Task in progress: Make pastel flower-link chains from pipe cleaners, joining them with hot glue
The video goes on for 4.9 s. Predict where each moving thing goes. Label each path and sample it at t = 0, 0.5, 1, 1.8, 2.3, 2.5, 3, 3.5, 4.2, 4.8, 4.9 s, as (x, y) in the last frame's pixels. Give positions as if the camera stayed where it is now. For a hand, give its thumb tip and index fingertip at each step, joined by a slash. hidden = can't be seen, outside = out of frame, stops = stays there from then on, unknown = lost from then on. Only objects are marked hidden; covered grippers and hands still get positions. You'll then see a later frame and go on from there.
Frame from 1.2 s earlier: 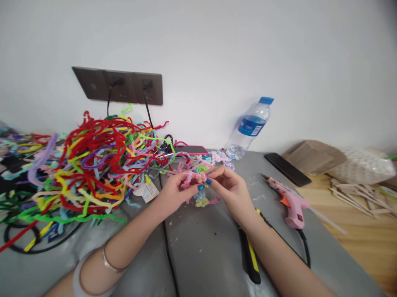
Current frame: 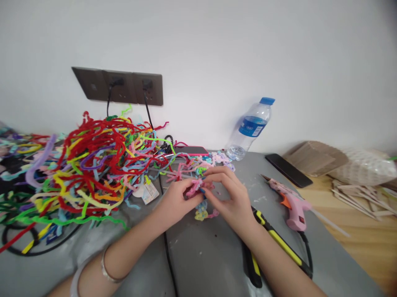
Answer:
pastel pipe-cleaner flower chain: (200, 200) (200, 201) (201, 196) (199, 191) (199, 192) (198, 191) (197, 190) (197, 189) (198, 191) stops
left hand: (203, 193)/(204, 194) (206, 195)/(204, 196) (205, 191)/(206, 188) (205, 185)/(200, 185) (206, 186)/(203, 186) (204, 185)/(201, 185) (204, 185)/(200, 182) (202, 185)/(200, 182) (205, 185)/(201, 185) (206, 188)/(203, 187) (207, 188)/(203, 187)
right hand: (205, 185)/(204, 185) (211, 180)/(210, 184) (237, 162)/(236, 171) (215, 172)/(211, 182) (206, 182)/(205, 183) (212, 176)/(213, 178) (220, 174)/(214, 165) (216, 176)/(232, 184) (209, 178)/(207, 177) (208, 181)/(206, 183) (208, 182)/(205, 183)

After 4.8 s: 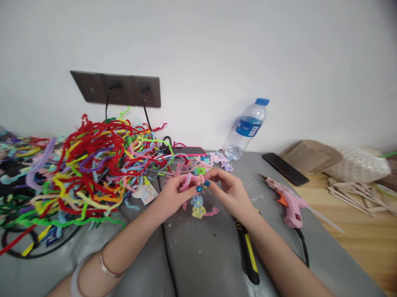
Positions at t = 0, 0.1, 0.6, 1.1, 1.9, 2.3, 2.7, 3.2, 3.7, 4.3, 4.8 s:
pastel pipe-cleaner flower chain: (197, 192) (196, 193) (195, 193) (196, 191) (207, 177) hidden (241, 155) (237, 159) (243, 156) stops
left hand: (204, 188)/(201, 187) (204, 188)/(201, 187) (202, 188)/(202, 188) (204, 187)/(201, 187) (202, 181)/(205, 181) (192, 171)/(197, 169) (193, 171)/(197, 173) (194, 171)/(198, 178) (192, 169)/(194, 174) (180, 163)/(166, 181) (172, 163)/(166, 158)
right hand: (206, 181)/(204, 182) (206, 181)/(203, 183) (206, 183)/(204, 185) (206, 181)/(206, 185) (220, 169)/(221, 174) (234, 162)/(233, 165) (255, 153)/(254, 157) (241, 154)/(239, 155) (253, 160)/(256, 146) (241, 164)/(239, 168) (237, 157)/(227, 174)

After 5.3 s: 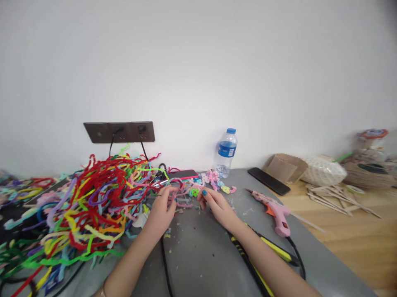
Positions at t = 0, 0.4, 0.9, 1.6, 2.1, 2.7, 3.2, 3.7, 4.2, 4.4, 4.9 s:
pink pipe cleaner: (176, 188) (175, 190) (176, 181) (187, 193) (193, 190) (194, 191) (209, 198) (201, 192) (206, 196) (206, 198) (204, 198)
left hand: (173, 200)/(177, 192) (174, 204)/(177, 192) (170, 193)/(175, 182) (178, 200)/(177, 198) (177, 198)/(178, 197) (177, 198)/(177, 198) (180, 202)/(184, 201) (192, 208)/(192, 206) (193, 200)/(188, 207) (189, 197)/(184, 205) (186, 206)/(189, 208)
right hand: (202, 191)/(199, 203) (201, 193)/(198, 205) (197, 195)/(195, 198) (202, 184)/(196, 193) (210, 181)/(205, 187) (212, 180)/(207, 184) (191, 199)/(192, 202) (194, 197)/(196, 198) (193, 200)/(196, 202) (192, 203)/(195, 207) (193, 204)/(196, 206)

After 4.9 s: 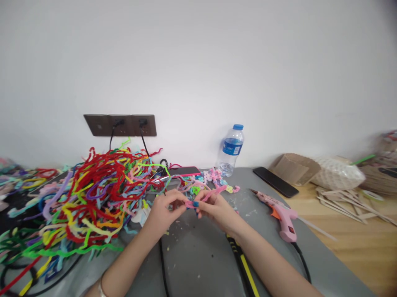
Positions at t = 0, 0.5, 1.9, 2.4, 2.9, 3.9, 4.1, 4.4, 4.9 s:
pink pipe cleaner: (205, 197) (205, 196) (203, 203) (202, 198) (201, 217) (201, 201) (201, 201) (204, 200) (201, 202)
left hand: (186, 204)/(189, 206) (190, 206)/(190, 207) (185, 194)/(182, 196) (190, 199)/(184, 199) (201, 224)/(183, 213) (195, 207)/(193, 215) (193, 208)/(193, 215) (193, 207)/(192, 213) (188, 207)/(190, 208)
right hand: (193, 203)/(196, 204) (192, 204)/(193, 206) (187, 204)/(193, 207) (191, 201)/(194, 204) (202, 215)/(201, 216) (197, 204)/(203, 203) (195, 204)/(203, 203) (195, 203)/(202, 201) (193, 204)/(195, 198)

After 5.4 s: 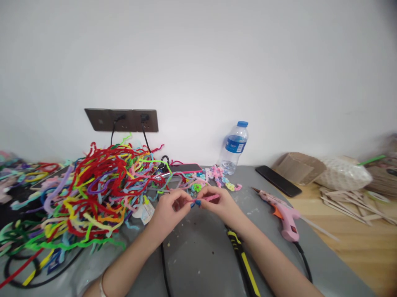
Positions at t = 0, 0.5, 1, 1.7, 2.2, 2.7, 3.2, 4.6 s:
pink pipe cleaner: (203, 200) (198, 198) (196, 199) (197, 196) (196, 197) (197, 194) (197, 193) (203, 197)
left hand: (190, 204)/(191, 205) (190, 195)/(188, 196) (190, 195)/(186, 196) (192, 196)/(181, 193) (193, 199)/(188, 194) (185, 200)/(190, 198) (187, 200)/(190, 200) (197, 203)/(198, 211)
right hand: (193, 203)/(197, 203) (190, 201)/(192, 200) (193, 202)/(194, 200) (197, 196)/(197, 197) (203, 190)/(201, 194) (203, 189)/(200, 192) (194, 198)/(194, 197) (196, 197)/(198, 202)

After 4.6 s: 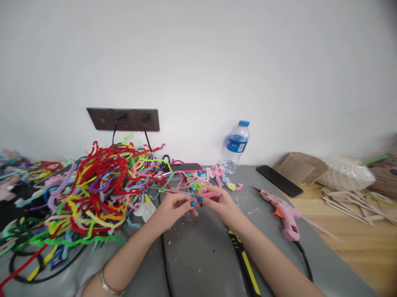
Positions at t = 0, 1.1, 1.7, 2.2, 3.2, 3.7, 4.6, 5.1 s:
pink pipe cleaner: (204, 196) (200, 198) (200, 199) (197, 199) (198, 198) (200, 195) (205, 190) (203, 192)
left hand: (198, 201)/(199, 210) (198, 205)/(195, 209) (196, 198)/(191, 204) (192, 196)/(188, 201) (193, 199)/(189, 204) (180, 185)/(174, 200) (180, 183)/(175, 193) (191, 195)/(192, 192)
right hand: (197, 196)/(199, 201) (195, 196)/(197, 201) (196, 197)/(195, 200) (198, 197)/(192, 202) (196, 199)/(193, 202) (201, 195)/(197, 197) (206, 186)/(204, 189) (204, 189)/(201, 191)

